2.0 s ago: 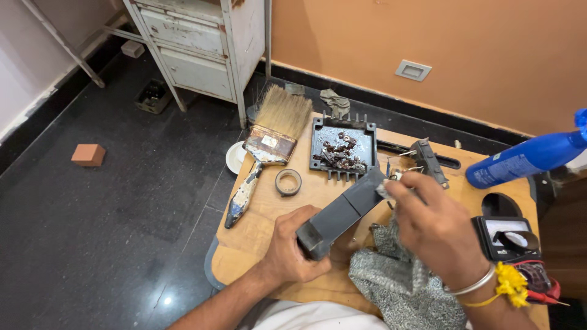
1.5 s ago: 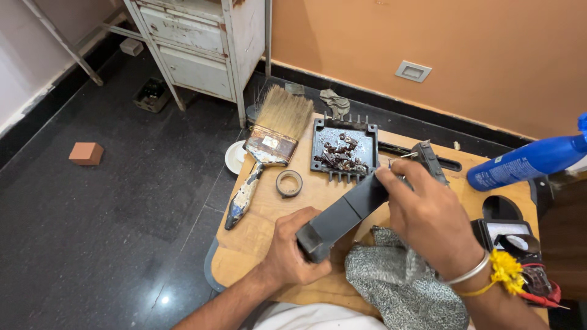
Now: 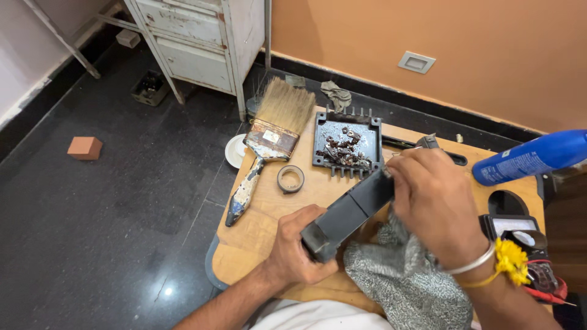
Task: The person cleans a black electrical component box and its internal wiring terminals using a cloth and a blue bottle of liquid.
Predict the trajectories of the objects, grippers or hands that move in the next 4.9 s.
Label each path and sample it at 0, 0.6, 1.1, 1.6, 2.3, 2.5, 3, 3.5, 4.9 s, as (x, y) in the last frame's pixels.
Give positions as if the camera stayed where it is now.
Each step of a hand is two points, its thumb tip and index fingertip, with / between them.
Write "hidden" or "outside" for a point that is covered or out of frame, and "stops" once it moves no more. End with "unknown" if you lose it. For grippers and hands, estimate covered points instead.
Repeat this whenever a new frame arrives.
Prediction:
black terminal box housing: (348, 215) (357, 201) (354, 205) (347, 216) (348, 214) (362, 210) (379, 219) (376, 213) (382, 220)
grey speckled cloth: (404, 280) (409, 234) (415, 239) (388, 289) (397, 284) (383, 292) (411, 304) (432, 308) (427, 302)
left hand: (330, 253)/(328, 219) (334, 245)/(330, 220) (332, 253)/(332, 217) (330, 254)/(326, 214) (339, 246)/(325, 212) (347, 242)/(334, 205) (378, 255)/(369, 208) (392, 250)/(400, 218) (370, 246)/(372, 216)
right hand: (393, 169)/(391, 164) (307, 251)/(300, 231) (323, 236)/(320, 221) (377, 215)/(376, 208) (394, 195)/(392, 189) (356, 250)/(359, 241) (400, 229)/(408, 220) (431, 261)/(429, 247) (412, 234)/(413, 219)

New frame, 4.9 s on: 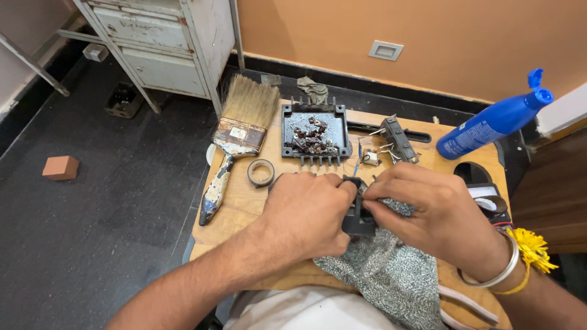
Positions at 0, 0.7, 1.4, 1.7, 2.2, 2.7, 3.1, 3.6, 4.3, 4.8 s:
black terminal box housing: (349, 202) (324, 193) (316, 186) (320, 182) (318, 181) (319, 179) (322, 180) (324, 187) stops
grey speckled cloth: (390, 273) (388, 278) (362, 268) (381, 271) (366, 271) (364, 269) (359, 267) (384, 279) (400, 265) (385, 278)
left hand: (339, 228)/(339, 200) (332, 230)/(333, 200) (342, 226)/(340, 185) (340, 227)/(344, 181) (341, 221)/(340, 179) (343, 213)/(340, 174) (343, 221)/(340, 178) (343, 230)/(348, 184) (345, 229)/(350, 182) (347, 238)/(351, 186)
right hand: (373, 211)/(372, 197) (369, 221)/(366, 205) (355, 222)/(360, 201) (371, 228)/(368, 215) (362, 214)/(359, 198) (362, 209)/(361, 194) (359, 208)/(360, 193) (392, 239)/(366, 214) (413, 205)/(411, 202) (371, 232)/(373, 218)

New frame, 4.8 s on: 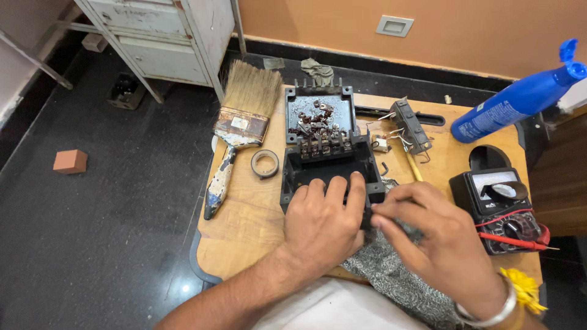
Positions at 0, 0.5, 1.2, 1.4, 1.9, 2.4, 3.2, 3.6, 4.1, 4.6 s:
black terminal box housing: (331, 177) (332, 181) (332, 186) (330, 188) (328, 195) stops
left hand: (353, 228)/(356, 175) (353, 213)/(358, 182) (351, 214)/(354, 188) (350, 213)/(353, 189) (345, 228)/(345, 206) (340, 228)/(339, 219) stops
right hand: (377, 223)/(379, 208) (392, 227)/(380, 217) (387, 256)/(381, 255) (406, 226)/(397, 217) (400, 229)/(392, 218) (377, 245)/(361, 230) (387, 233)/(368, 223) (404, 224)/(388, 218) (388, 229)/(375, 223) (390, 219)/(375, 215)

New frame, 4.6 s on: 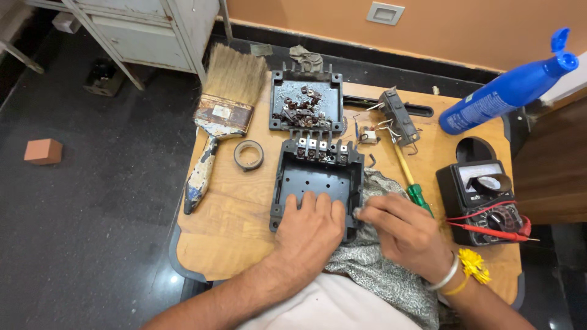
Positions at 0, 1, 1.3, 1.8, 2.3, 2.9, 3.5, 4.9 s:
grey speckled cloth: (378, 266) (387, 254) (388, 257) (388, 256) (387, 255) (388, 252) (388, 252) (376, 264)
right hand: (380, 216)/(365, 212) (375, 157)/(371, 150) (353, 156)/(350, 150) (359, 153)/(354, 148) (365, 155)/(356, 152) (389, 175)/(367, 170) (387, 168)/(377, 165) (370, 229)/(362, 223)

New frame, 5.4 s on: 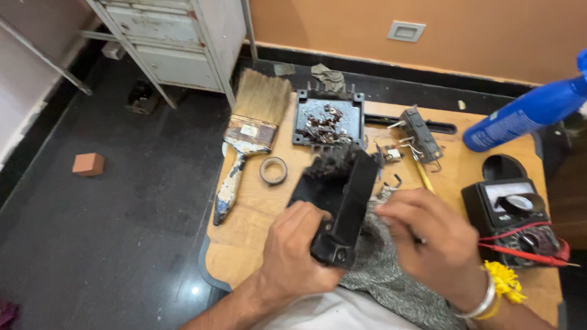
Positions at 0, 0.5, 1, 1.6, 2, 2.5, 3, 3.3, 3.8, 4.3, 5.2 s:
black terminal box housing: (336, 204) (333, 204) (326, 206) (330, 209) (329, 189) (335, 187) (354, 197) (345, 197) (347, 175) (357, 170) (365, 173)
grey speckled cloth: (385, 270) (402, 225) (373, 278) (390, 270) (392, 245) (395, 248) (392, 251) (388, 251) (392, 255) (400, 257) (404, 260)
left hand: (339, 248)/(329, 223) (327, 243)/(314, 210) (313, 243)/(304, 210) (323, 250)/(312, 214) (325, 218)/(315, 187) (288, 193)/(313, 164) (335, 246)/(322, 202) (326, 258)/(322, 201) (348, 206)/(330, 183) (363, 201)/(345, 171) (366, 206)/(348, 175)
right hand: (388, 213)/(387, 207) (355, 242)/(339, 234) (360, 215)/(342, 201) (373, 182)/(366, 176) (397, 138)/(400, 126) (419, 148)/(427, 139) (406, 130)/(413, 112) (399, 130)/(412, 112) (415, 175)/(414, 166) (410, 163)/(391, 150) (414, 178)/(399, 175)

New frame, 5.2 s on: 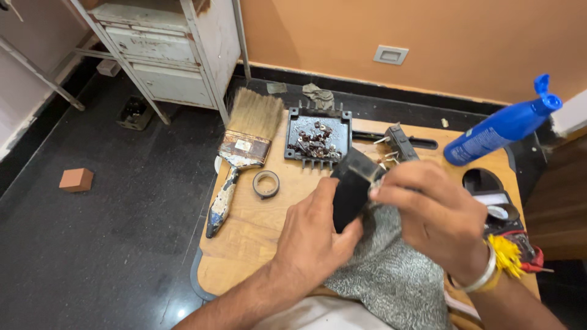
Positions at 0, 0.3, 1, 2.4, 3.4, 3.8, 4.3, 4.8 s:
black terminal box housing: (354, 188) (359, 191) (372, 235) (366, 247) (332, 172) (333, 161) (335, 157) (337, 158)
grey speckled cloth: (390, 270) (397, 262) (386, 290) (403, 296) (379, 270) (377, 267) (374, 264) (380, 269)
left hand: (355, 219)/(338, 190) (355, 224)/(339, 193) (363, 256)/(359, 224) (343, 256)/(345, 229) (349, 219)/(343, 218) (356, 205)/(344, 207) (351, 204)/(344, 207) (355, 197)/(346, 204)
right hand: (398, 193)/(384, 189) (404, 167)/(392, 164) (426, 260)/(439, 251) (421, 257)/(408, 239) (384, 219)/(412, 210) (382, 208)/(393, 188) (386, 196)/(390, 184) (389, 209)/(386, 198)

